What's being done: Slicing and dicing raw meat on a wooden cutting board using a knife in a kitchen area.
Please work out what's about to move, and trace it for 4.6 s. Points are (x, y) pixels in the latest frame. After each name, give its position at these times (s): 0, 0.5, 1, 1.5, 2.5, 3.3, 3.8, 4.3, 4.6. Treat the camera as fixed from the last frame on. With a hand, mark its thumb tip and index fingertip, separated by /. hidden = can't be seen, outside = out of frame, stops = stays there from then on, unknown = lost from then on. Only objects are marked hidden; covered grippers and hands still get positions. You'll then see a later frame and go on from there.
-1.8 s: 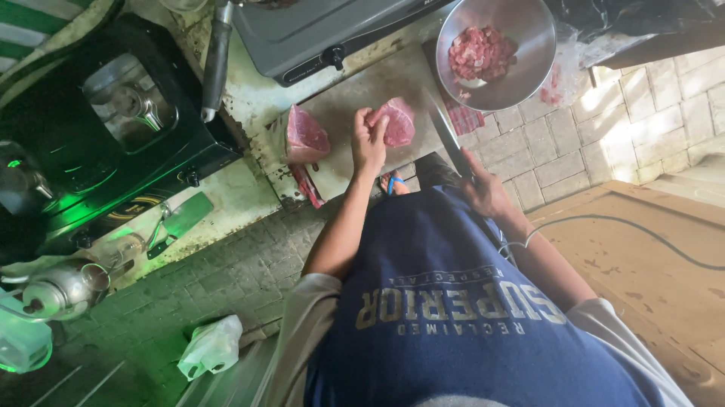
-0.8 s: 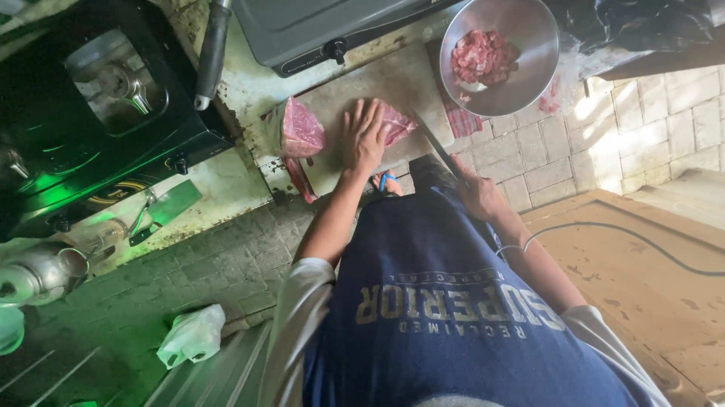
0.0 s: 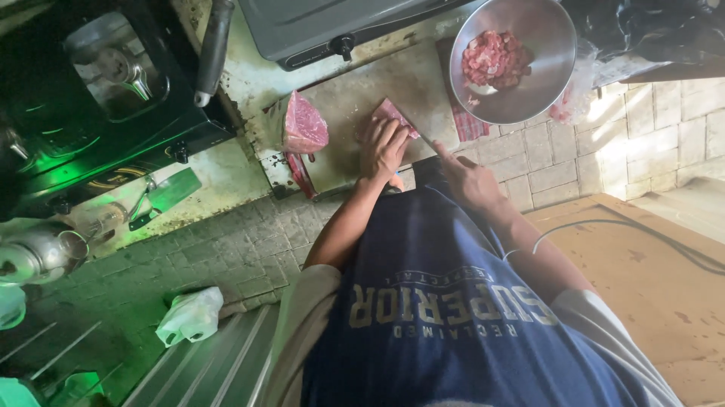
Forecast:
long kitchen knife: (427, 139) (421, 134) (391, 105) (440, 152) (417, 134) (440, 154) (428, 155) (407, 136) (368, 110)
left hand: (412, 137)/(409, 127) (409, 132)/(407, 123) (407, 126)/(404, 117) (406, 130)/(403, 121) (401, 133)/(398, 124) (401, 128)/(397, 119) (396, 140)/(390, 133) (394, 134)/(387, 125) (393, 134)/(388, 125)
right hand: (449, 168)/(437, 143) (449, 164)/(429, 139) (432, 142)/(421, 122) (478, 193)/(457, 159) (451, 163)/(427, 138) (481, 196)/(457, 162) (470, 200)/(447, 164) (444, 166)/(420, 142) (413, 139)/(387, 120)

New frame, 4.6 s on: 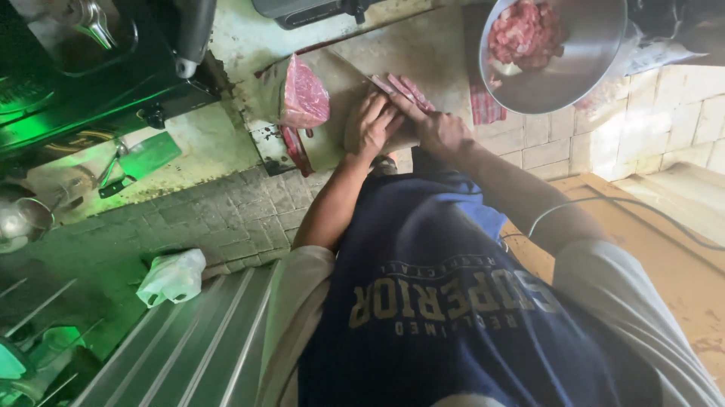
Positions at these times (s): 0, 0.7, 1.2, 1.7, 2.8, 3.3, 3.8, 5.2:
long kitchen knife: (379, 87) (466, 166) (416, 129) (403, 114) (408, 137) (402, 118) (468, 181) (424, 148)
flat slab of raw meat: (398, 98) (395, 109) (394, 106) (397, 102) (393, 109) (394, 99) (390, 116) (393, 112)
left hand: (405, 117)/(401, 106) (399, 128)/(395, 118) (397, 123)/(394, 115) (396, 120)/(395, 109) (386, 131)/(385, 119) (385, 124)/(385, 114) (382, 135)/(382, 125) (386, 132)/(385, 123)
right hand: (427, 125)/(400, 100) (487, 208)/(472, 170) (454, 167)/(430, 133) (444, 152)/(422, 122) (445, 173)/(420, 143) (443, 151)/(424, 129) (500, 218)/(476, 182) (466, 184)/(443, 161)

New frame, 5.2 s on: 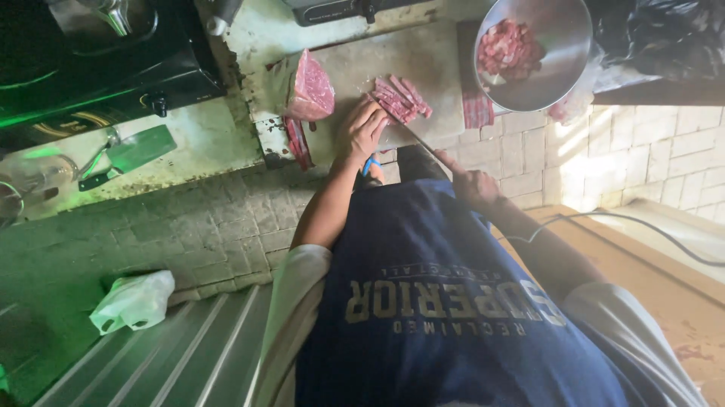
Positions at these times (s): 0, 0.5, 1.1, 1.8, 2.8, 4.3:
long kitchen knife: (421, 142) (428, 145) (402, 130) (372, 105) (399, 141) (433, 142)
left hand: (389, 120)/(388, 112) (378, 125)/(380, 118) (375, 117)/(377, 111) (374, 119)/(377, 112) (372, 125)/(372, 122) (362, 120)/(369, 105)
right hand: (461, 178)/(439, 154) (464, 189)/(443, 154) (440, 166)/(416, 139) (400, 132)/(400, 136) (436, 180)/(413, 147) (457, 183)/(447, 147)

